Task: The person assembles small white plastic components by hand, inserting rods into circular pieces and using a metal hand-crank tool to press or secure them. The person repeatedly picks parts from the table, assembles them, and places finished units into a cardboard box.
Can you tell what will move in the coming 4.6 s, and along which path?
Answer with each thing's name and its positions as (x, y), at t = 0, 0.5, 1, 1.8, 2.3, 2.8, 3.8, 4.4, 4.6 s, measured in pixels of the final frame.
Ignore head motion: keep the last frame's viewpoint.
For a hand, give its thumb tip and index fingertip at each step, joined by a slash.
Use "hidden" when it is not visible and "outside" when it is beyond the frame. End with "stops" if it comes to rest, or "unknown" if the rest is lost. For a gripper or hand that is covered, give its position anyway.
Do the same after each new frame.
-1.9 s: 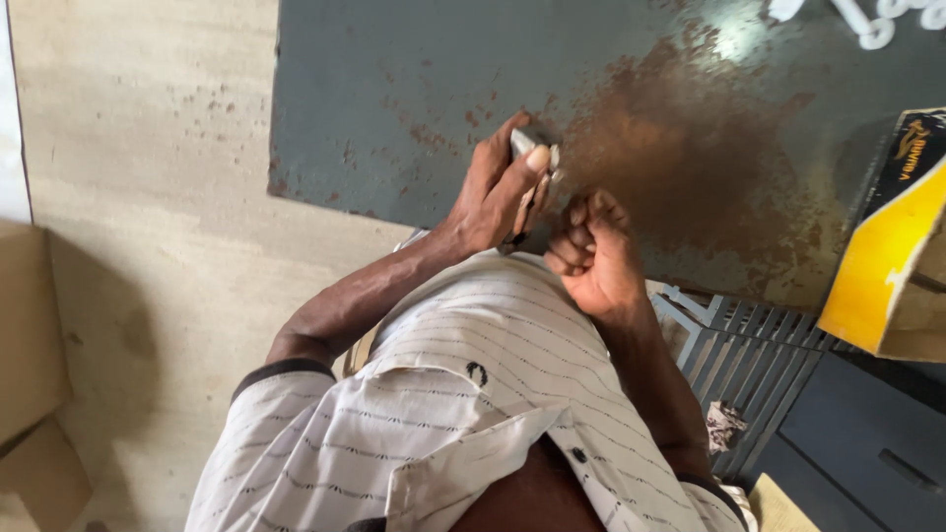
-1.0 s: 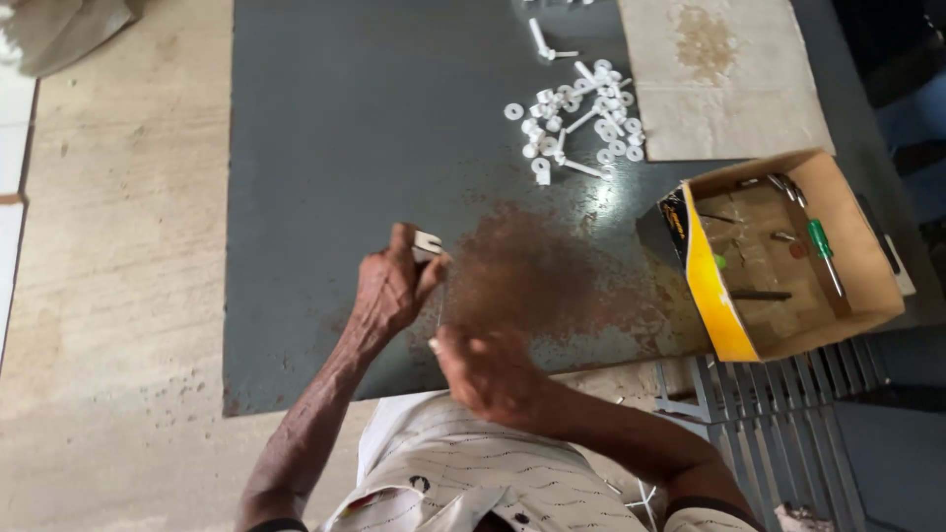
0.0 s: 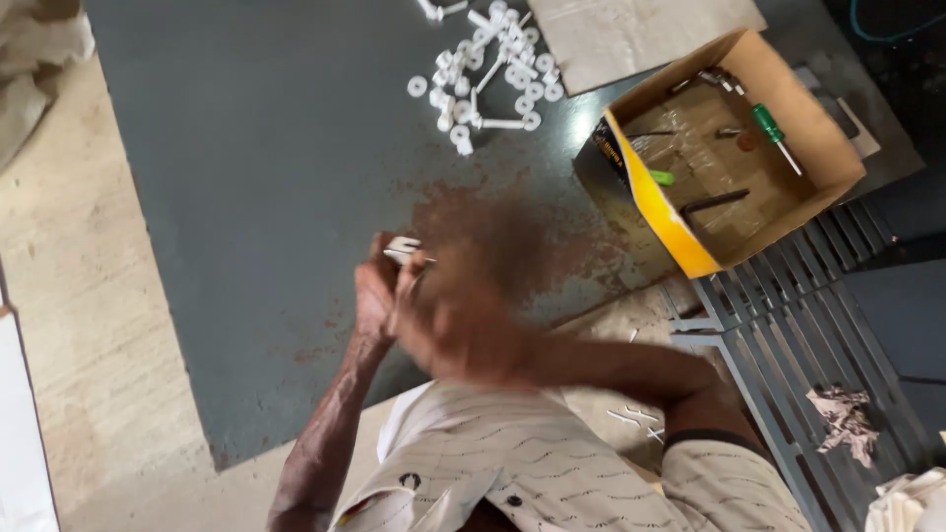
steel block with three holes: (402, 256) (397, 291) (405, 310) (416, 307) (434, 322) (420, 335) (421, 356) (392, 368) (415, 364)
L-shaped metal rod: (410, 323) (415, 321) hidden hidden hidden hidden (449, 346) (460, 329) (466, 323)
short metal core pin: (427, 262) (415, 272) (428, 282) (450, 280) (465, 298) (447, 308) (447, 349) (429, 305) (442, 283)
left hand: (420, 252)/(409, 246) (405, 264)/(401, 262) (418, 273)/(409, 267) (432, 270)/(422, 265) (447, 290)/(426, 283) (429, 302)/(407, 297) (430, 337)/(420, 338) (386, 323)/(397, 334) (409, 316)/(423, 327)
right hand: (424, 328)/(421, 308) (440, 327)/(439, 324) (465, 288)/(472, 292) (473, 351)/(480, 347) (497, 345)/(510, 353) (496, 363)/(487, 360) (472, 349)/(472, 347) (467, 320)/(454, 300) (452, 288)/(446, 277)

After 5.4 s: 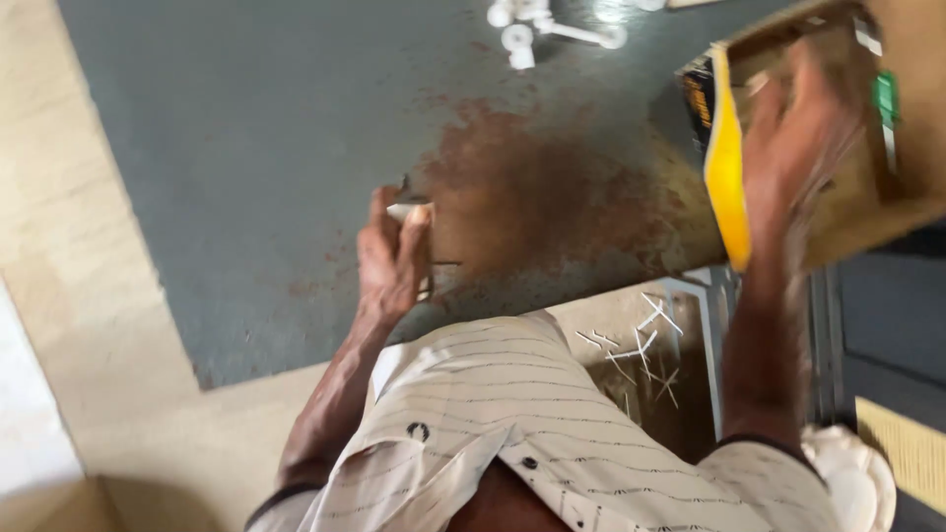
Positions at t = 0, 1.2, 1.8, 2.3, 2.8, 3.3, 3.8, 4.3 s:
steel block with three holes: (415, 244) (375, 184) (382, 180) stops
white branched plastic sprue: hidden hidden outside outside (644, 15) (547, 103) (544, 106) (541, 144)
white plastic washer: hidden hidden hidden hidden outside outside (656, 43) (606, 88)
white plastic washer: hidden hidden hidden hidden (726, 17) (683, 55) (638, 95) (598, 131)
white L-shaped plastic hinge bolt: hidden hidden hidden hidden (601, 108) (476, 80) (560, 44) (542, 49)
left hand: (421, 203)/(419, 195) (356, 138)/(320, 151) (445, 29)/(418, 35) outside outside outside outside unknown

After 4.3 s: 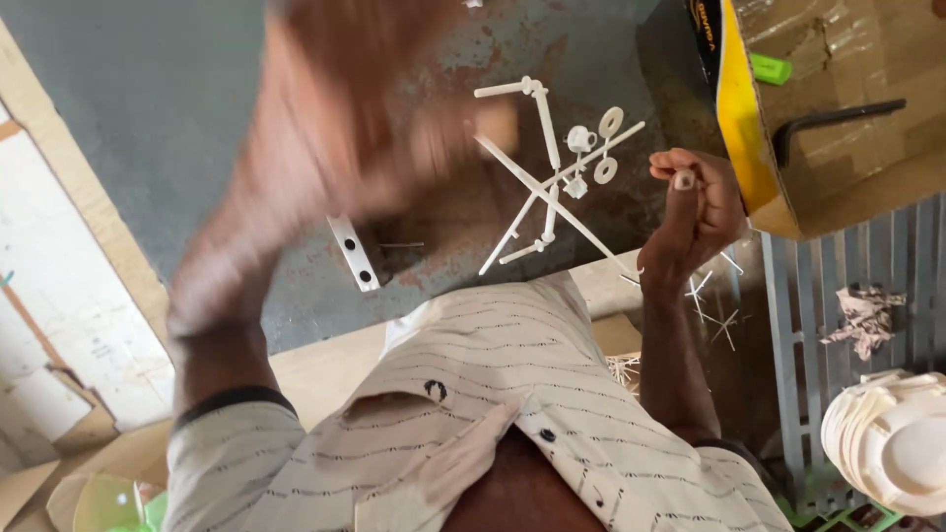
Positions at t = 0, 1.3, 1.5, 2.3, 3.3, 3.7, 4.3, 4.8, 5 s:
white branched plastic sprue: (542, 191) (502, 243) (483, 264) (440, 225) (430, 203) (455, 212) (461, 210) (482, 249) (474, 266)
white plastic washer: (610, 121) (541, 234) (529, 255) (531, 278) (573, 179) (592, 134) stops
white plastic washer: (605, 170) hidden hidden hidden hidden (413, 181) (441, 201) (465, 217) (462, 223)
white plastic nut with metal core: (581, 139) hidden hidden hidden hidden hidden (498, 222) (531, 200) (544, 191)
white L-shaped plastic hinge bolt: (542, 239) hidden hidden (360, 193) hidden hidden (372, 189) hidden hidden
right hand: (679, 179)/(671, 164) (536, 220)/(533, 198) (533, 219)/(522, 208) (531, 239)/(531, 216) (534, 185)/(537, 142) (486, 193)/(481, 175) (503, 217)/(507, 194) (506, 264)/(522, 222) (502, 255)/(513, 238)

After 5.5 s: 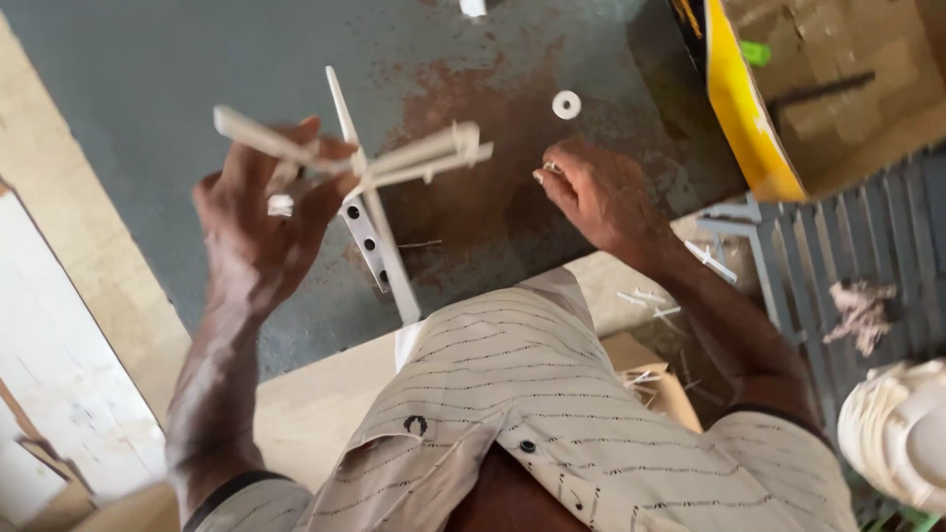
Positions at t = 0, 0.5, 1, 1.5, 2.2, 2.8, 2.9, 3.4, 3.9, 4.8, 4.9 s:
white branched plastic sprue: (362, 177) (401, 189) (402, 237) (377, 264) (398, 233) (268, 249) (270, 241) (351, 229) (414, 206) (365, 264) (293, 250)
white plastic washer: (443, 207) (445, 190) (446, 170) hidden hidden (543, 161) (546, 159) (581, 147) stops
white plastic nut with metal core: (550, 168) (612, 102) stops
white plastic nut with metal core: hidden hidden hidden hidden hidden (299, 218) (300, 209) (346, 184) (418, 236) (532, 316) (531, 296)
white L-shaped plastic hinge bolt: (458, 143) (406, 117) (476, 282) (453, 280) (398, 249) (356, 224) (349, 212) (422, 205) (429, 233) (443, 287) (394, 211)
white L-shaped plastic hinge bolt: hidden hidden hidden (260, 277) (270, 243) (164, 307) (178, 298) (270, 274) (314, 247) (271, 268) (272, 268)
left hand: (337, 162)/(311, 128) (383, 150)/(376, 125) (417, 206)/(380, 148) (398, 218)/(401, 184) (429, 256)/(404, 232) (310, 226)/(275, 228) (309, 218)/(273, 216) (340, 180)/(276, 140) (430, 218)/(421, 186) (398, 289)/(391, 268) (332, 267)/(327, 250)
right hand: (536, 182)/(549, 173) (454, 207)/(466, 171) (443, 182)/(429, 169) (430, 209)/(423, 195) (449, 245)/(454, 215) (545, 177)/(550, 169) (545, 170)/(551, 165) (503, 197)/(501, 154) (475, 203)/(474, 175) (529, 310)/(542, 314) (547, 279)/(561, 284)

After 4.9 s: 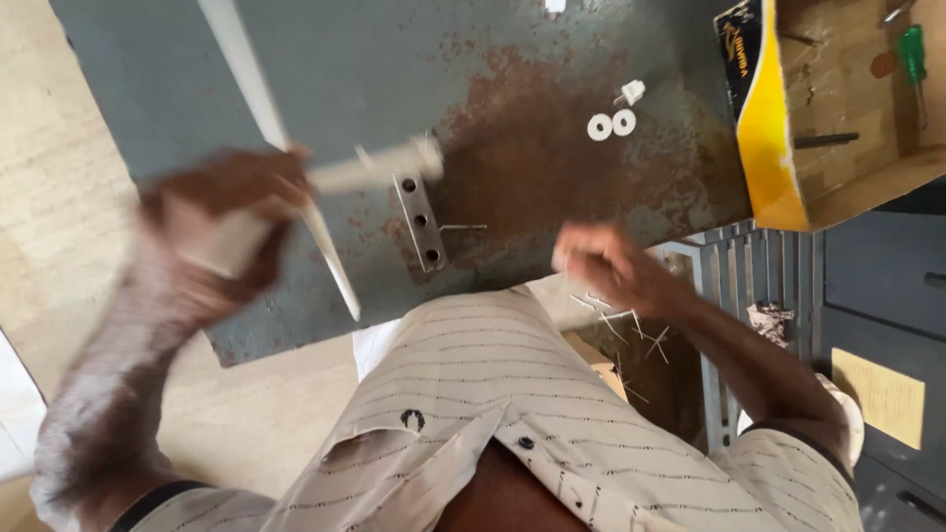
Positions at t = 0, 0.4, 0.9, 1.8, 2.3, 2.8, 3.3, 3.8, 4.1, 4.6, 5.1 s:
white branched plastic sprue: (296, 185) (381, 193) (406, 191) (349, 126) (381, 155) (371, 179) (372, 199) (366, 204) (373, 206) (520, 177) hidden
white plastic washer: (624, 123) (624, 123) (624, 123) (624, 123) (624, 123) (584, 93) (549, 117) (588, 116) (614, 115) hidden hidden
white plastic washer: (600, 127) (600, 127) (600, 127) (600, 127) (570, 122) (545, 107) (561, 168) (567, 168) (590, 139) hidden hidden
white plastic nut with metal core: (538, 270) (560, 111) stops
white L-shaped plastic hinge bolt: (418, 158) (484, 177) (524, 231) hidden hidden hidden hidden hidden hidden hidden hidden
white L-shaped plastic hinge bolt: (268, 203) (280, 201) (292, 198) hidden hidden hidden hidden hidden hidden hidden hidden
left hand: (339, 211)/(334, 191) (375, 146)/(335, 90) (444, 183)/(483, 171) (321, 94)/(313, 79) (351, 128)/(352, 126) (352, 161)/(353, 157) (350, 187)/(349, 180) (333, 204)/(333, 193) (340, 196)/(341, 183) (512, 192)/(536, 165) (354, 200)/(273, 161)
right hand: (545, 255)/(556, 262) (547, 158)/(561, 124) (539, 191)/(529, 164) (683, 34)/(682, 52) (560, 146)/(576, 115) (539, 118)/(553, 108) (557, 125)/(567, 120) (568, 177)/(568, 155) (586, 138)/(598, 126) (543, 196)/(532, 170) unknown

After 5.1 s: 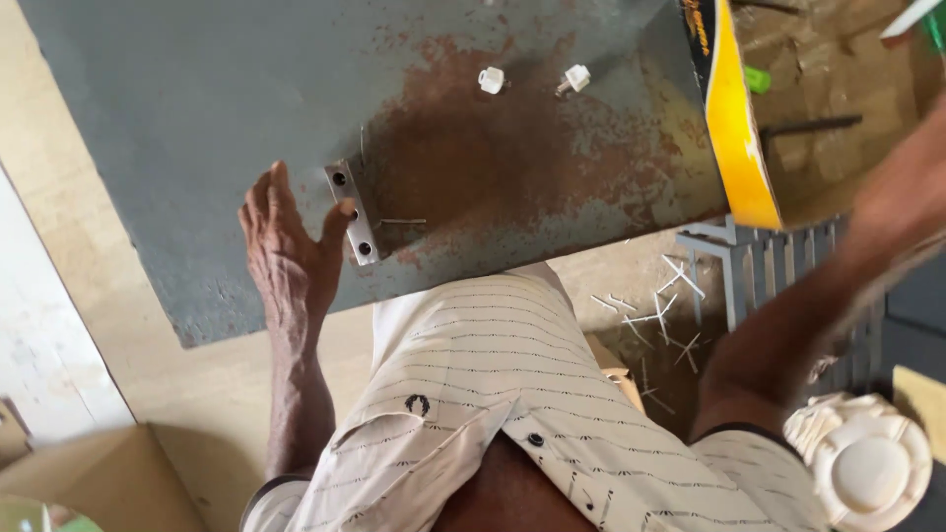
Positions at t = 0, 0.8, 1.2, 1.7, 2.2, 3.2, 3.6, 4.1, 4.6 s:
steel block with three holes: (352, 213) (303, 253) (349, 266) (374, 257) (386, 256) (378, 257) (379, 265) (318, 286) (333, 279)
L-shaped metal rod: (370, 189) (370, 189) (370, 189) (370, 189) (370, 189) (370, 189) (370, 189) (303, 202) (371, 226)
white plastic nut with metal core: (575, 78) (529, 148) (380, 222) (407, 219) (419, 215) (392, 221) (372, 233) (304, 246) (320, 235)
left hand: (358, 197)/(280, 160) (310, 243)/(311, 228) (337, 252)/(369, 230) (359, 246)/(399, 229) (367, 241)/(400, 216) (363, 244)/(393, 221) (363, 250)/(388, 224) (280, 262)/(334, 254) (301, 242)/(358, 247)

